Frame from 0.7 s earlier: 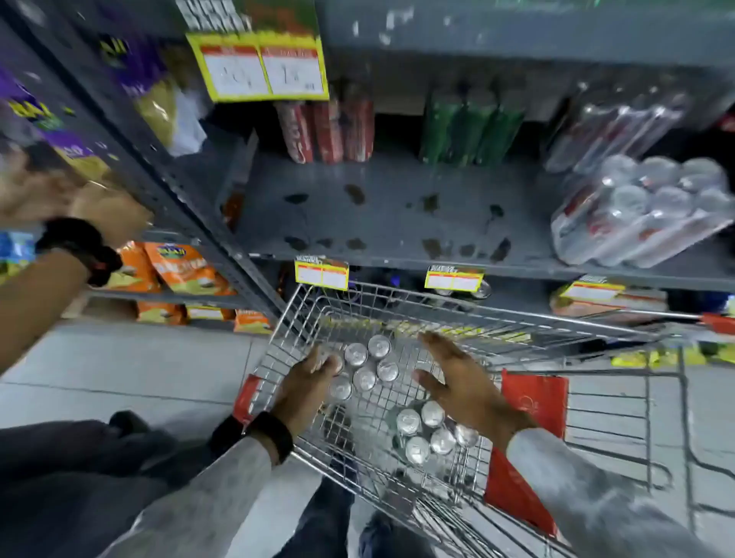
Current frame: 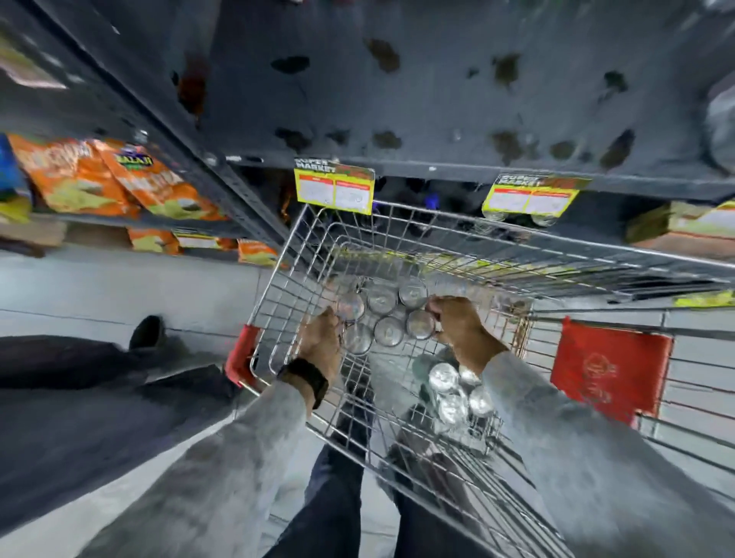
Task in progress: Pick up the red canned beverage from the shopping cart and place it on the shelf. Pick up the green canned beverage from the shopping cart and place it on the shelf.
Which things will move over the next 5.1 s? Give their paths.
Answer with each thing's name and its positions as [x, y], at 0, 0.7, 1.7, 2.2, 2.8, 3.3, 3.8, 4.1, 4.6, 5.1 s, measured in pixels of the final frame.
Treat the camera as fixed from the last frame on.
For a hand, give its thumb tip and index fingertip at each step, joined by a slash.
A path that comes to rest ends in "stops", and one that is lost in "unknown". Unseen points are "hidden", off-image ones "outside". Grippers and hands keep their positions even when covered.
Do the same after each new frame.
six-pack of red Coca-Cola cans: [382, 316] [388, 141] [324, 22] stops
six-pack of green cans: [456, 394] [456, 394] [456, 394] [456, 394] [493, 382] outside [637, 16] [617, 15] [617, 28] [630, 46]
left hand: [332, 311]/[343, 319] [200, 93]/[271, 132] [231, 93]/[231, 82] [419, 341]/[418, 355] [428, 352]/[435, 369] [512, 76]/[598, 127] outside/[529, 0] outside/[519, 7] [529, 5]/[503, 2] [552, 6]/[526, 17]
right hand: [427, 305]/[423, 309] [543, 60]/[518, 69] [477, 93]/[488, 43] [519, 393]/[513, 387] [544, 379]/[535, 370] outside outside outside outside outside

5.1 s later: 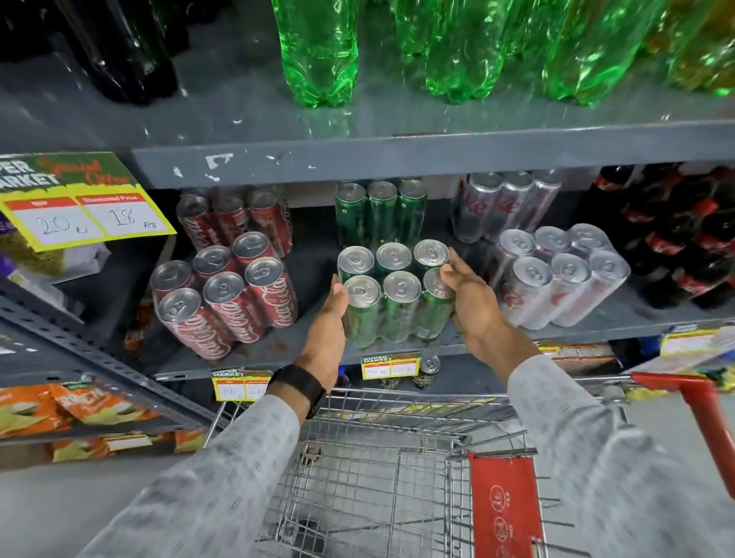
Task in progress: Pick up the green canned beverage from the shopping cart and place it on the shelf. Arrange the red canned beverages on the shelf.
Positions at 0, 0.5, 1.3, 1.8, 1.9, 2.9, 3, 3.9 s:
left hand: [342, 284]/[342, 277] [340, 283]/[340, 275] [148, 323]/[153, 301] [161, 313]/[181, 301] [161, 311]/[179, 296] [155, 311]/[172, 289] [155, 310]/[172, 289] [162, 308]/[178, 291]
right hand: [442, 271]/[444, 250] [441, 272]/[445, 254] [317, 222]/[324, 189] [259, 273]/[261, 259] [260, 282]/[263, 266] [258, 293]/[275, 277] [259, 293]/[274, 278] [264, 292]/[283, 274]

